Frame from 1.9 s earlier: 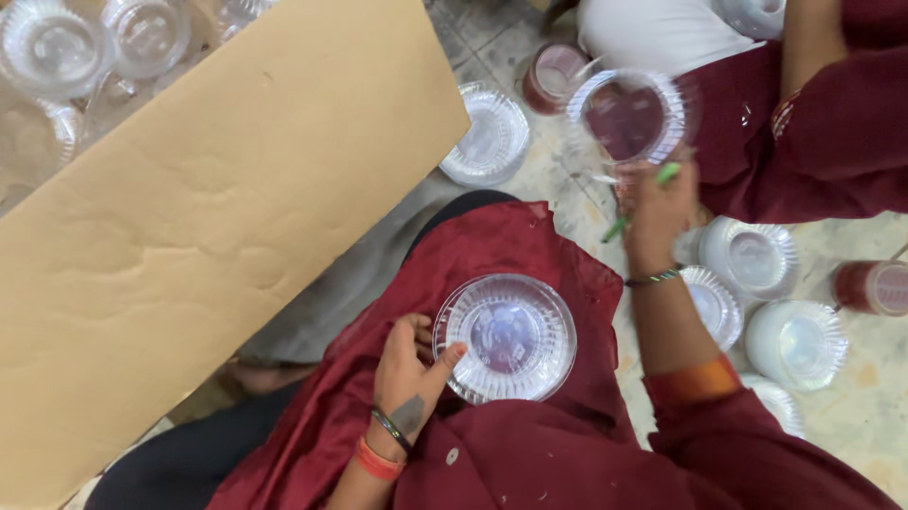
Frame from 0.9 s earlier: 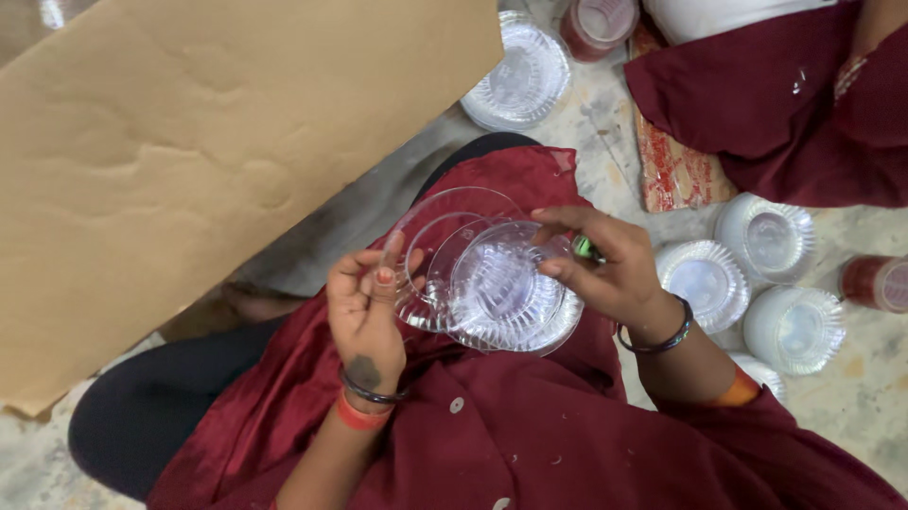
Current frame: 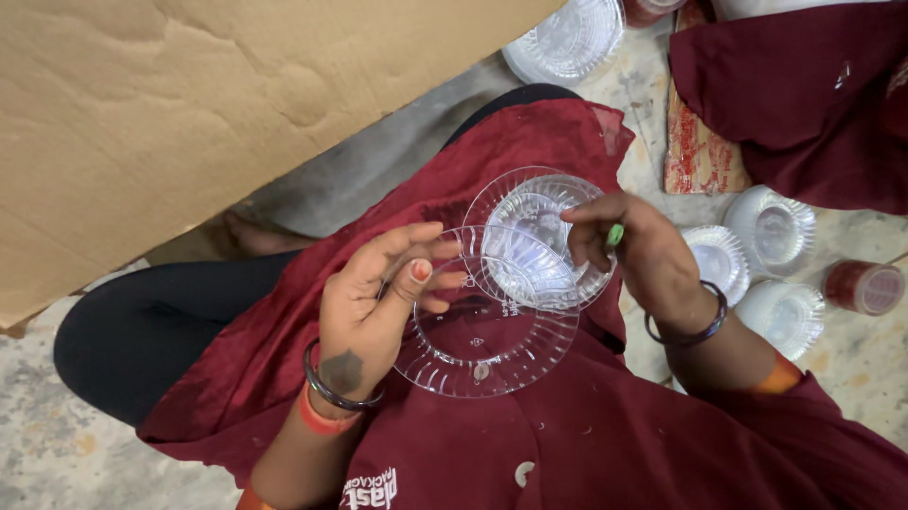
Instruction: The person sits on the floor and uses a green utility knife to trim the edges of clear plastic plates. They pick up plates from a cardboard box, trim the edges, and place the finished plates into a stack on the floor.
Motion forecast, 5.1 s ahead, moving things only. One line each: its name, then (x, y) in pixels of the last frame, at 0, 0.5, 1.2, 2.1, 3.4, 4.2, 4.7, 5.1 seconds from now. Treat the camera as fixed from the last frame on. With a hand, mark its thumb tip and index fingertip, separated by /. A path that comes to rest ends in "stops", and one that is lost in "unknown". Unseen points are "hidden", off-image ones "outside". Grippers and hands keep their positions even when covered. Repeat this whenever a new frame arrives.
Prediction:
green utility knife: (614, 235) (541, 252) (594, 285) (577, 304) (706, 71) (630, 88) (632, 97) (632, 97)
thick stack of clear plates: (563, 31) (563, 31) (563, 31) (563, 31) (563, 31) (563, 31) (565, 32) (708, 50)
small stack of clear plates: (542, 238) (542, 238) (542, 238) (542, 238) (537, 251) (346, 169) (353, 160) (359, 153)
clear plastic plate: (485, 312) (497, 334) (504, 351) (476, 335) (654, 6) hidden hidden hidden
left hand: (425, 263)/(435, 226) (443, 275)/(457, 247) (451, 287)/(470, 265) (395, 285)/(398, 256) (498, 238)/(481, 208) (311, 161)/(292, 163) (536, 42)/(512, 22) (661, 126)/(630, 21)
right hand: (633, 237)/(571, 222) (548, 248)/(531, 243) (588, 287)/(574, 287) (592, 308)/(581, 309) (693, 37)/(711, 12) (607, 64)/(640, 56) (588, 19)/outside (708, 85)/(753, 24)

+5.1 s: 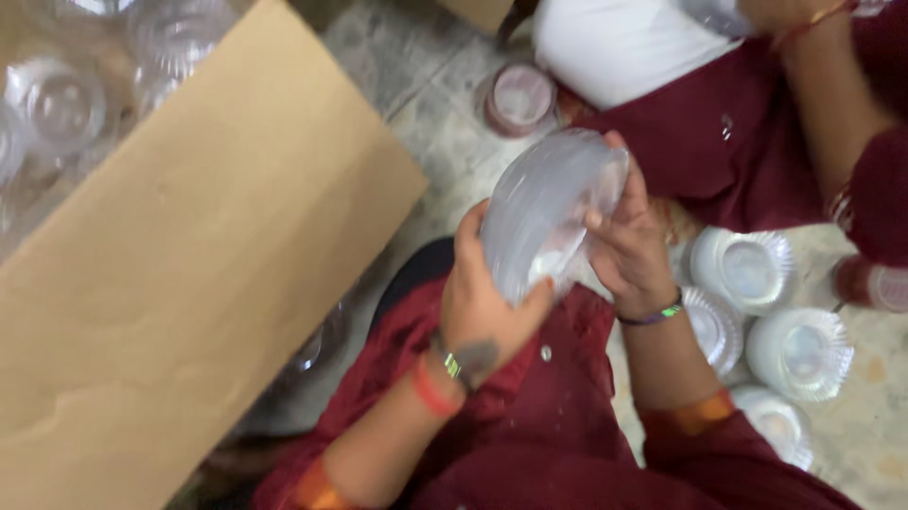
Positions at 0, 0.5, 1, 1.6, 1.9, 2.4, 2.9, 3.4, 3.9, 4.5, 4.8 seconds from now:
thick stack of clear plates: (553, 210) (468, 471) (460, 490) (475, 470) (483, 460) (490, 454) (494, 451) (500, 441) (492, 448) stops
left hand: (544, 281)/(475, 200) outside/(437, 462) outside/(426, 445) outside/(431, 434) outside/(433, 428) outside/(424, 427) outside/(410, 426) outside/(418, 422) outside/(427, 423) outside/(428, 422) outside/(428, 424)
right hand: (581, 215)/(605, 139) (490, 444)/(469, 395) outside/(474, 463) outside/(509, 447) outside/(517, 505) outside/(514, 489) outside/(524, 482) (550, 503)/(544, 463) outside/(510, 491) stops

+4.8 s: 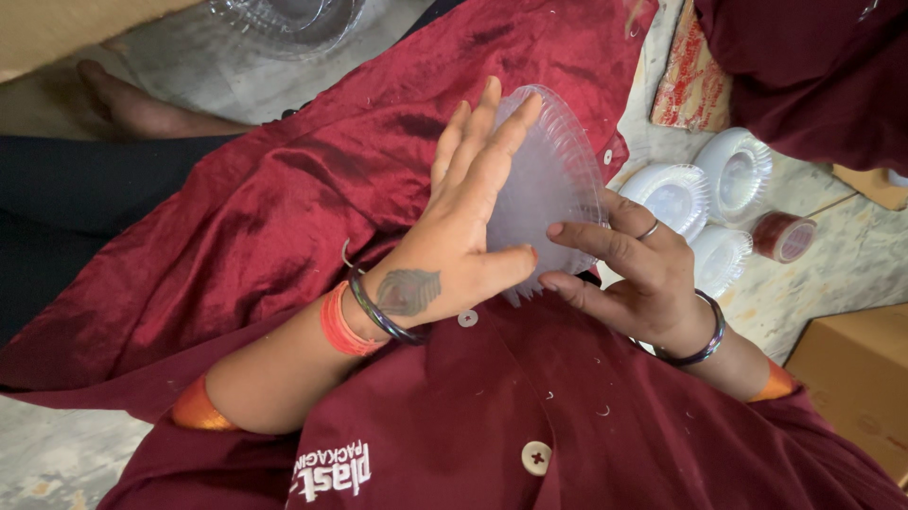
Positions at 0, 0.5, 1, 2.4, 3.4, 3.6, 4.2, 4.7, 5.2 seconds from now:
thick stack of clear plates: (542, 188) (551, 188) (561, 176) (552, 173) (554, 171) (555, 171) (554, 171) (556, 171) (565, 165)
left hand: (528, 256)/(533, 103) (524, 256)/(528, 106) (536, 251)/(543, 108) (538, 268)/(557, 114) (535, 270)/(558, 115) (536, 269)/(556, 112) (547, 269)/(565, 119) (541, 263)/(548, 121) (551, 275)/(542, 103)
right hand: (545, 280)/(558, 228) (561, 265)/(583, 226) (586, 263)/(557, 237) (550, 288)/(571, 231) (555, 288)/(575, 227) (558, 299)/(577, 224) (553, 282)/(572, 227) (562, 277)/(575, 228) (571, 264)/(579, 221)

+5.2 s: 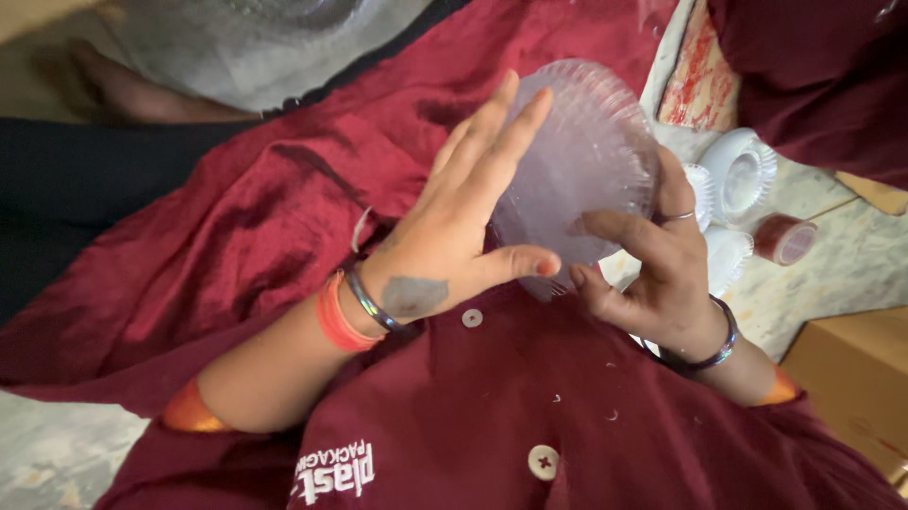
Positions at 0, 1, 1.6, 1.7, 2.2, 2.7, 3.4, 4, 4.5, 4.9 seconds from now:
green utility knife: hidden (692, 29) (692, 29) (692, 29) (692, 29) (704, 39) (723, 54) (623, 173) (640, 135) (577, 217)
thick stack of clear plates: (575, 170) (526, 235) (616, 181) (651, 147) outside outside stops
clear plastic plate: hidden hidden hidden hidden hidden hidden (452, 174) (444, 148) (464, 252) (456, 283)
left hand: (552, 278)/(549, 102) (439, 255)/(451, 184) (516, 233)/(529, 239) (554, 202)/(565, 214) outside outside (401, 117)/(385, 61) (351, 142)/(287, 45) (400, 214)/(424, 131) (386, 248)/(405, 166)
right hand: (573, 266)/(581, 222) (537, 283)/(535, 248) (629, 156)/(572, 125) (627, 155)/(579, 119) outside outside (698, 82)/(692, 50) (573, 202)/(570, 106) (627, 153)/(589, 116) (593, 214)/(566, 210)

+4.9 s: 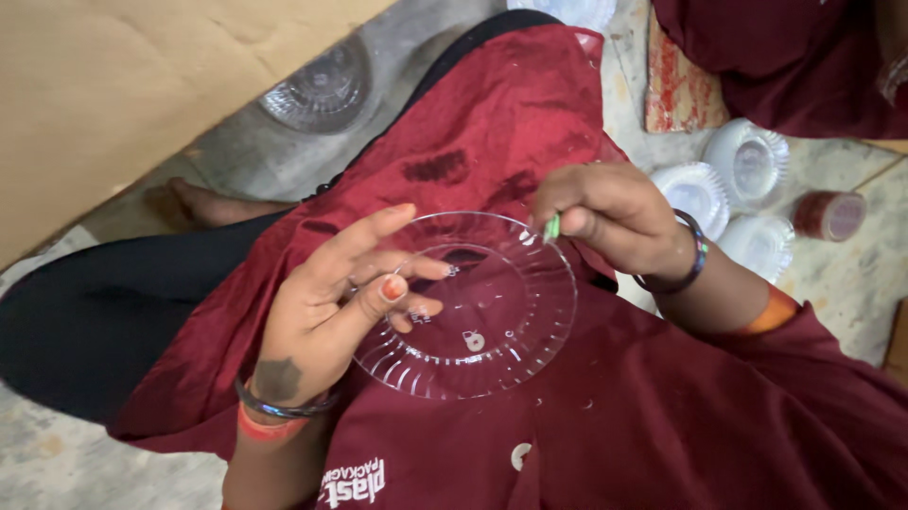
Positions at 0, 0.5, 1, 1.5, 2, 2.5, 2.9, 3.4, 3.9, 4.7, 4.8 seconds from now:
green utility knife: (552, 227) (559, 292) (552, 276) (535, 268) (531, 289) (533, 284) (563, 197) (611, 45) (639, 78) (586, 196) (572, 213)
clear plastic plate: (461, 305) (449, 318) (456, 325) (450, 327) (420, 313) (439, 322) (451, 201) hidden hidden hidden hidden
clear plastic plate: hidden hidden hidden hidden hidden hidden hidden hidden (308, 131) (459, 224) (425, 180)
left hand: (394, 284)/(401, 214) (374, 294)/(375, 228) (378, 301)/(380, 239) (369, 299)/(366, 240) (352, 297)/(339, 234) (361, 301)/(350, 241) (378, 214)/(345, 160) (270, 116)/(259, 112) (315, 162)/(314, 153) (384, 179)/(384, 135) (348, 165)/(332, 118)
right hand: (566, 221)/(546, 223) (570, 277)/(560, 285) (556, 268)/(552, 273) (542, 265)/(541, 274) (536, 281)/(530, 284) (539, 286)/(537, 293) (544, 196)/(536, 150) (598, 7)/outside (602, 73)/(620, 38) (525, 185)/(514, 132) (521, 190)/(526, 115)

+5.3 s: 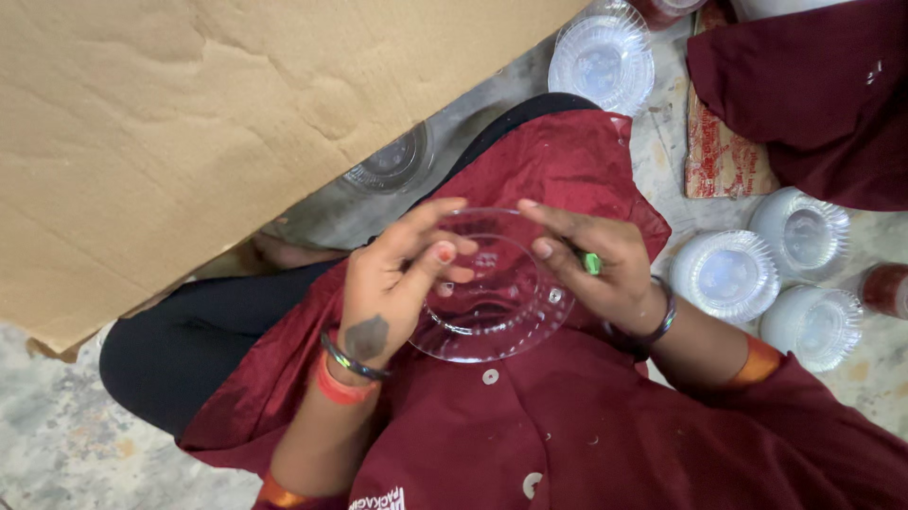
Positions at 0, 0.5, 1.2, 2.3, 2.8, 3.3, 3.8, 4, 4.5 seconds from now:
green utility knife: (592, 264) (571, 292) (670, 110) (600, 238) (583, 262) (609, 237) (795, 147) (717, 139) (645, 124)
clear plastic plate: (482, 285) (457, 239) hidden hidden hidden hidden hidden hidden hidden
clear plastic plate: hidden hidden hidden (479, 269) (495, 186) (532, 140) (806, 49) (723, 48) hidden
left hand: (444, 245)/(446, 201) (397, 228)/(369, 185) (350, 166)/(328, 165) (428, 244)/(418, 193) (426, 251)/(380, 207) (496, 288)/(434, 226) (475, 270)/(412, 209) (477, 227)/(419, 168) (548, 81)/(508, 56)
right hand: (543, 253)/(533, 208) (539, 275)/(558, 209) (650, 92)/(670, 71) (551, 219)/(546, 177) (548, 240)/(608, 155) (578, 206)/(652, 126) (782, 96)/(896, 89) (717, 103)/(801, 74) (623, 99)/(652, 89)

